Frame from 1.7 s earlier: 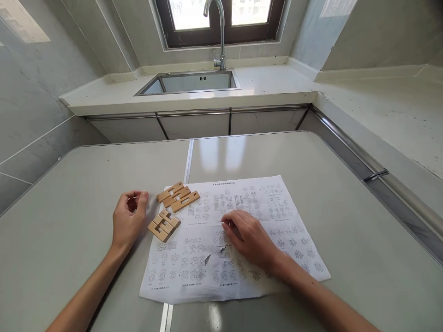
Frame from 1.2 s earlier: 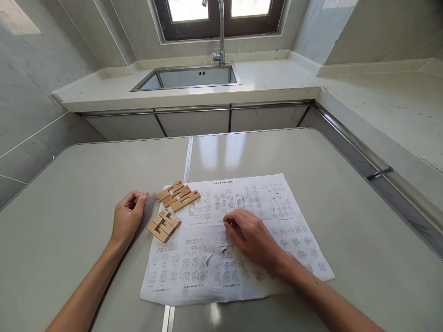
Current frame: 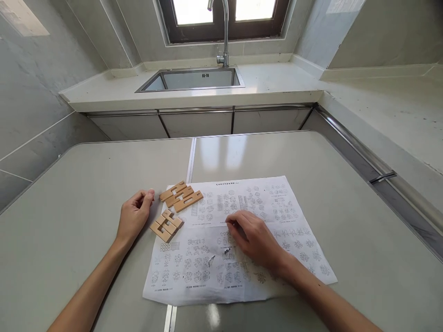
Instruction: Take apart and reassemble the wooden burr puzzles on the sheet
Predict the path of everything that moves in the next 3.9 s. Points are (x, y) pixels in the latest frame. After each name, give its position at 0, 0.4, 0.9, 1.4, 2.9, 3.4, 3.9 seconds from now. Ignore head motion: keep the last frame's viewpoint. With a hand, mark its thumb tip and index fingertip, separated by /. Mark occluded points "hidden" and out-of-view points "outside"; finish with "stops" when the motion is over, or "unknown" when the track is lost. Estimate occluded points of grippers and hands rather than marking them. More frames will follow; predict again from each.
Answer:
flat notched wooden puzzle piece marked 3: (188, 201) (188, 201) (191, 199) (199, 199) (221, 204) (219, 198) (228, 210)
flat slotted wooden puzzle piece: hidden hidden hidden hidden (237, 228) (243, 218) (250, 205)
left hand: (155, 192)/(152, 205) (179, 199)/(172, 193) (188, 197)/(176, 194) (197, 197)/(184, 199) (217, 210)/(207, 216) (219, 207)/(212, 215) (224, 217)/(219, 228)
right hand: (231, 224)/(228, 228) (232, 225)/(228, 228) (232, 223)/(228, 227) (232, 223)/(227, 227) (231, 234)/(241, 227) (235, 222)/(248, 229) (252, 197)/(249, 216)

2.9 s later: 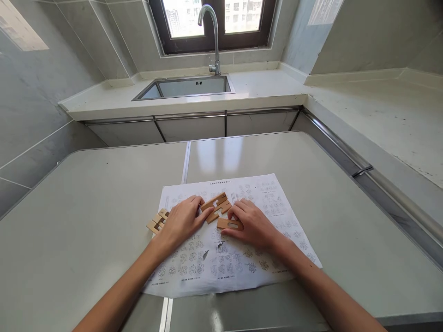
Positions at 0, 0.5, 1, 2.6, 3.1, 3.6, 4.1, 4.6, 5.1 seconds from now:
flat notched wooden puzzle piece marked 3: (214, 202) (211, 195) (219, 206) (218, 212) (214, 210) (223, 206) (223, 202) (219, 197) (208, 190)
flat slotted wooden puzzle piece: (229, 224) (234, 213) (239, 200) (231, 205) (226, 201) (214, 208) (216, 211) (214, 209) (205, 202)
left hand: (210, 207)/(201, 213) (211, 203)/(205, 212) (215, 212)/(212, 223) (222, 220)/(219, 229) (215, 212)/(213, 224) (217, 214)/(216, 225) (214, 214)/(219, 223) (212, 209)/(216, 220) (204, 204)/(210, 214)
right hand: (224, 230)/(233, 222) (226, 216)/(239, 224) (240, 193)/(239, 210) (235, 212)/(226, 190) (229, 217)/(222, 190) (222, 225)/(212, 199) (228, 221)/(219, 215) (226, 219)/(221, 212) (228, 216)/(219, 206)

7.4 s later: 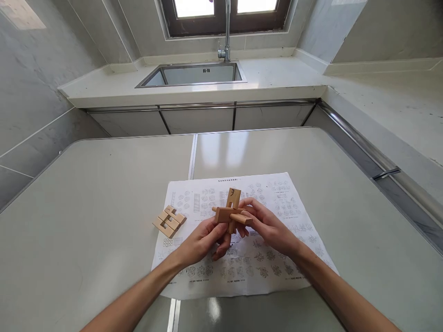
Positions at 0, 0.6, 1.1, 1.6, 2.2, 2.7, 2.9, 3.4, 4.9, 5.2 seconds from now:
flat notched wooden puzzle piece marked 3: (233, 205) (235, 212) (259, 181) (278, 177) (280, 180) stops
thick notched wooden puzzle block: (165, 228) (165, 228) (165, 228) (165, 228) (165, 228) (165, 228) (165, 228) (167, 229) (215, 215) (222, 220)
thick notched wooden puzzle block: hidden hidden hidden hidden hidden hidden hidden hidden (243, 202) (231, 216)
left hand: (229, 223)/(235, 238) (234, 231)/(239, 245) (238, 234)/(241, 239) (240, 237)/(242, 241) (241, 239)/(243, 244) (227, 241)/(227, 243) (189, 228)/(182, 217) (183, 224)/(167, 209) (224, 232)/(218, 201) (229, 237)/(223, 203)
right hand: (243, 212)/(239, 214) (242, 210)/(240, 213) (268, 183)/(265, 186) (286, 177)/(288, 181) (290, 179)/(291, 182) (297, 178)/(300, 181) (284, 187)/(286, 189) (247, 214)/(245, 219) (242, 215)/(244, 209) (238, 222)/(231, 212)

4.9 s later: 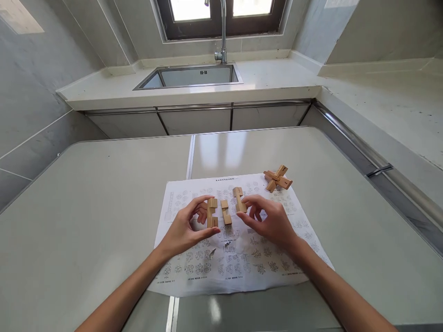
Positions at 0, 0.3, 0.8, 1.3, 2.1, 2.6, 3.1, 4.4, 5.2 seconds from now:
thick notched wooden puzzle block: (212, 213) (219, 218) (222, 223) (220, 220) (215, 211) (215, 211) (220, 219) (222, 225) (256, 182)
thick notched wooden puzzle block: (239, 200) (227, 213) (223, 216) (219, 212) (213, 204) (213, 204) (214, 214) (214, 224) hidden
left hand: (221, 230)/(215, 200) (226, 235)/(220, 202) (229, 243)/(223, 208) (227, 236)/(220, 206) (223, 225)/(213, 198) (224, 224)/(213, 197) (227, 234)/(220, 203) (226, 244)/(226, 205) (225, 227)/(221, 208)
right hand: (238, 213)/(241, 207) (234, 220)/(228, 210) (232, 222)/(229, 213) (231, 221)/(231, 208) (226, 221)/(231, 216) (233, 216)/(231, 210) (233, 220)/(228, 216) (230, 225)/(237, 238) (258, 183)/(255, 192)

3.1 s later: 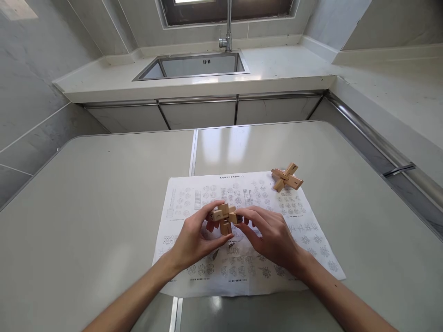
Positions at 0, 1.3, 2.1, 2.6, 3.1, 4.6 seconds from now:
thick notched wooden puzzle block: (225, 220) (227, 228) (264, 181) stops
thick notched wooden puzzle block: (218, 215) (219, 226) hidden hidden hidden hidden
narrow-waisted wooden puzzle block: (234, 216) (236, 225) hidden hidden hidden hidden
left hand: (232, 235)/(225, 203) (231, 247)/(232, 206) (230, 229)/(225, 208) (228, 225)/(226, 210) (199, 199)/(197, 203) (186, 189)/(181, 199)
right hand: (239, 222)/(233, 217) (236, 228)/(244, 241) (265, 182)/(262, 191) (268, 180)/(265, 190) (247, 196)/(248, 207) (233, 213)/(238, 224)

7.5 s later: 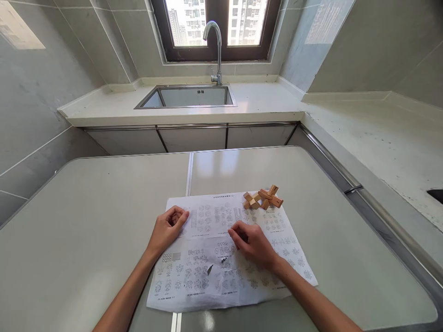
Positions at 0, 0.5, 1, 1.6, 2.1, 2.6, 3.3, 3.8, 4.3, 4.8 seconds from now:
flat notched wooden puzzle piece marked 3: (270, 197) (270, 197) (270, 197) (270, 197) (270, 197) (270, 197) (275, 196) (271, 196) (232, 244) (223, 230)
left hand: (190, 212)/(185, 221) (190, 212)/(185, 221) (190, 212)/(185, 221) (189, 212)/(185, 220) (189, 212)/(185, 220) (190, 212)/(185, 221) (190, 211)/(185, 220) (192, 214)/(186, 222) (213, 274)/(240, 221) (232, 256)/(228, 210)
right hand: (230, 231)/(234, 241) (230, 231)/(235, 241) (232, 231)/(236, 239) (243, 216)/(251, 231) (284, 197)/(280, 220) (283, 197)/(282, 213) (281, 199)/(285, 213) (273, 204)/(274, 225) (233, 259)/(242, 269) (234, 240)/(233, 233)

